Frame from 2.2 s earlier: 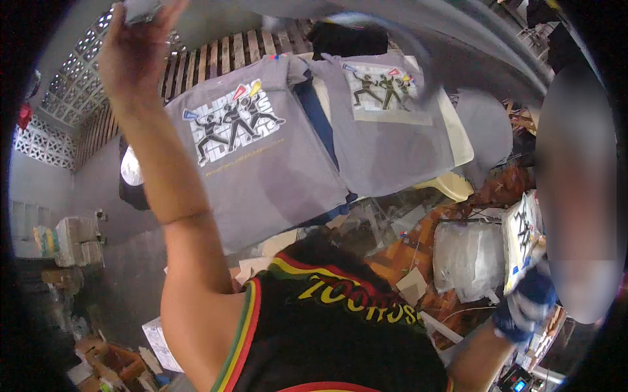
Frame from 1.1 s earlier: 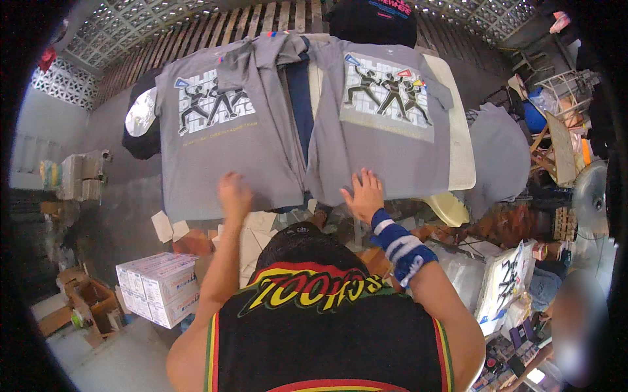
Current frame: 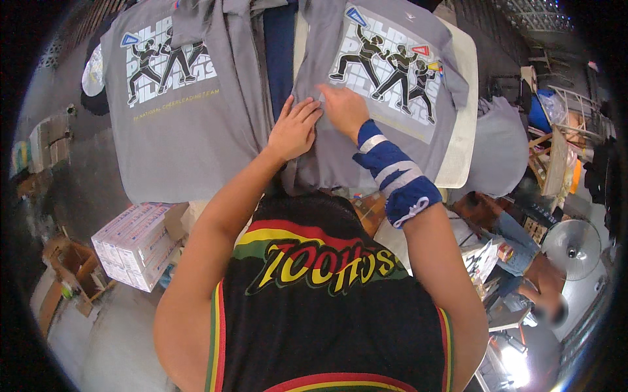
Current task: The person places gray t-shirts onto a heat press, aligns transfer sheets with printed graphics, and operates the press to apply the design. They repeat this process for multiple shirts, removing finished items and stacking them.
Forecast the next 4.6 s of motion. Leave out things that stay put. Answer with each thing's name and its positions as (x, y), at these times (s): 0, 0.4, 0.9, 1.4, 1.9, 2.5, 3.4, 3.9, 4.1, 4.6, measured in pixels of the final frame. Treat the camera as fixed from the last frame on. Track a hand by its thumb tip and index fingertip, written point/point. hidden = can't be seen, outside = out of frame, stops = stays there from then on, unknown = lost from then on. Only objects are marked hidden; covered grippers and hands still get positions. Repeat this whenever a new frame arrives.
gray printed t-shirt: (378, 103) (378, 103) (378, 103) (378, 103) (378, 103) (378, 103) (378, 103) (372, 70) (386, 73) (484, 202)
large translucent transfer film: (388, 73) (388, 73) (386, 70) (389, 68) (407, 78) (437, 96) (471, 230) (407, 263) (409, 263) (433, 266)
left hand: (311, 127)/(321, 110) (311, 130)/(321, 111) (312, 129)/(321, 113) (311, 127)/(321, 112) (318, 114)/(325, 100) (363, 77)/(360, 49) (364, 61)/(364, 38) (325, 6)/outside (359, 26)/(339, 18) (479, 186)/(479, 179)
right hand: (328, 104)/(323, 88) (325, 106)/(315, 91) (335, 95)/(336, 87) (349, 85)/(349, 80) (441, 74)/(446, 71) (479, 126)/(481, 125) (462, 270)/(466, 272) (367, 282)/(367, 286) (375, 272)/(372, 276) (431, 252)/(424, 251)

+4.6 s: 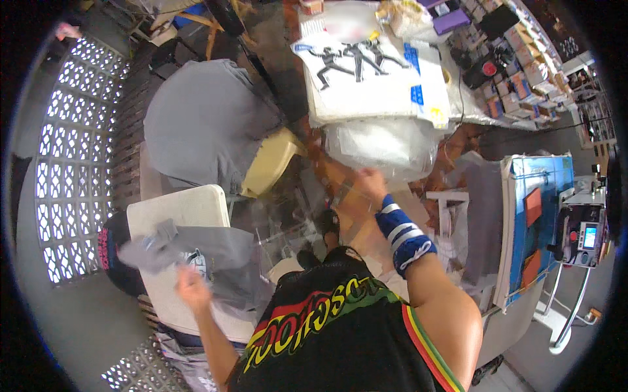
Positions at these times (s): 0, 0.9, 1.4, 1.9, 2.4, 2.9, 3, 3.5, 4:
gray printed t-shirt: (201, 260) (394, 318) (439, 347) (502, 366) (508, 308) (497, 297) (499, 300) (494, 301) (491, 309)
narrow clear transfer film strip: hidden hidden hidden hidden (521, 301) (521, 288) (524, 293) (527, 302) (525, 304)
left hand: (196, 270)/(194, 264) (390, 319)/(400, 314) (435, 338)/(439, 332) (553, 340)/(563, 320) (574, 271)/(575, 267) (546, 268)/(553, 259) (533, 274)/(536, 271) (486, 268)/(480, 269) (490, 294)/(496, 291)
right hand: (353, 170)/(359, 171) (414, 364)/(409, 357) (444, 376)/(448, 377) outside (536, 353)/(536, 353) (531, 318)/(535, 321) (517, 325)/(521, 327) (465, 359)/(463, 353) (497, 334)/(497, 335)

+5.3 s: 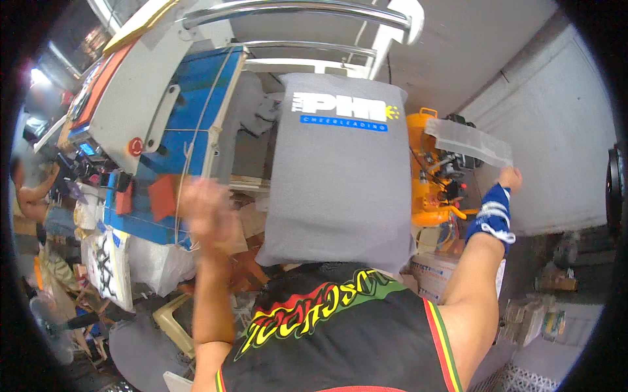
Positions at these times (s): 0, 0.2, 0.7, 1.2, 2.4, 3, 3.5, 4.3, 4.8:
narrow clear transfer film strip: (471, 142) (488, 183) (443, 212) (161, 285) hidden hidden hidden hidden hidden
blue and white heat press head: (155, 122) (153, 124) (180, 117) (207, 143) (320, 109) (333, 117) stops
gray printed t-shirt: (190, 160) (190, 160) (190, 160) (190, 160) (190, 160) (195, 153) (166, 177) outside outside
left hand: (226, 203)/(222, 189) (134, 182)/(125, 186) (161, 190)/(133, 194) (134, 280)/(135, 274) (151, 229)/(164, 231) (126, 221)/(129, 222) (79, 236)/(86, 228) unknown
right hand: (508, 167)/(513, 168) (522, 197)/(526, 192) (445, 206)/(437, 201) (149, 232)/(149, 207) (282, 124)/(328, 112) (274, 133)/(289, 129) (207, 210)/(209, 203) outside (164, 358)/(162, 352)

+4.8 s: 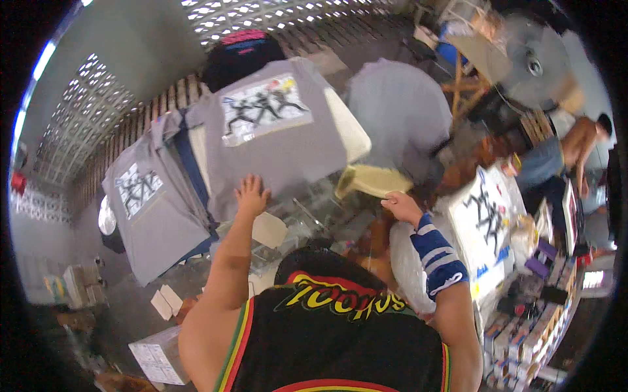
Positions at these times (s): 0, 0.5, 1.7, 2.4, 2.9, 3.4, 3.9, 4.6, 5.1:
plain gray t-shirt: (397, 113) (397, 113) (397, 113) (393, 236) (365, 320) (409, 354) (428, 345) (434, 356) (427, 361)
left hand: (262, 190)/(252, 176) (362, 124)/(358, 123) (344, 60)/(343, 61) (460, 217)/(471, 235) (446, 304)/(450, 316) (503, 325)/(507, 328) (533, 339)/(531, 331) (544, 349)/(545, 337) (502, 365)/(503, 364)
right hand: (382, 202)/(388, 198) (388, 302)/(388, 305) (394, 234)/(391, 241) (462, 197)/(453, 197) (420, 384)/(419, 384) outside outside outside outside

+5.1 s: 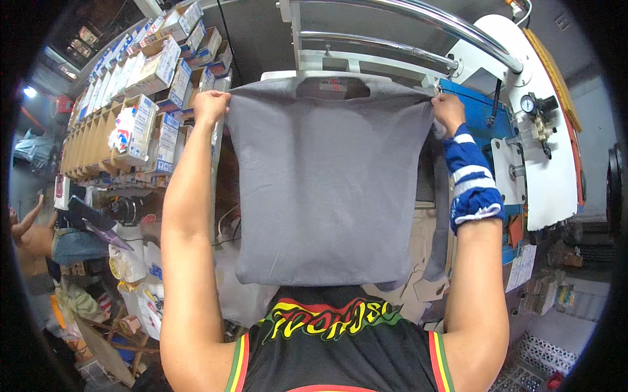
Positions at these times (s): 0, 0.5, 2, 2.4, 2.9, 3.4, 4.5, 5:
plain gray t-shirt: (329, 181) (328, 170) (325, 193) (325, 196) (324, 200) (327, 180) (327, 164) (326, 169)
left hand: (227, 94)/(225, 95) (272, 79)/(269, 67) (223, 237)/(228, 232) (231, 246)/(237, 245) (224, 239)/(227, 235) (240, 212)/(261, 215) (230, 112)/(235, 108) (234, 113)/(235, 113)
right hand: (434, 98)/(435, 100) (380, 83)/(389, 75) (420, 240)/(415, 237) (424, 247)/(420, 243) (418, 243)/(414, 241) (400, 227)/(385, 228) (431, 124)/(422, 126) (420, 123)/(420, 128)

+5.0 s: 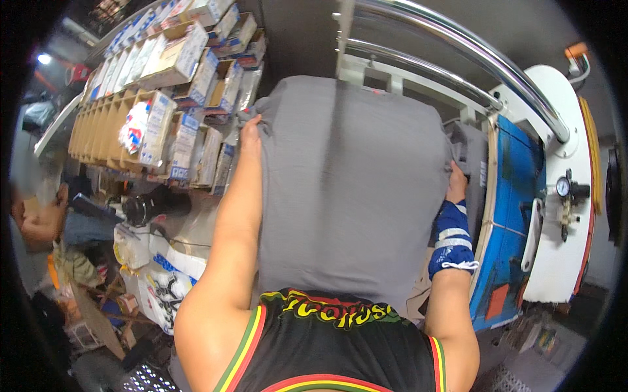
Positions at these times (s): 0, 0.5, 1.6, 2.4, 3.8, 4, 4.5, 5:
plain gray t-shirt: (348, 191) (352, 194) (343, 209) (350, 218) stops
PHI Cheerleading transfer strip: hidden hidden hidden (193, 285) (320, 247) (307, 206) (323, 171) (355, 181)
left hand: (260, 113)/(260, 112) (366, 118)/(367, 109) (268, 237)/(278, 234) (229, 298)/(223, 295) (320, 278)/(324, 267) (326, 243)/(335, 229) (338, 216)/(344, 196) (369, 122)/(379, 115)
right hand: (450, 160)/(449, 164) (373, 119)/(380, 110) (409, 255)/(397, 252) (393, 303)/(389, 304) (379, 213)/(372, 211) (397, 200)/(390, 200) (385, 217)/(388, 212) (380, 215)/(391, 198)

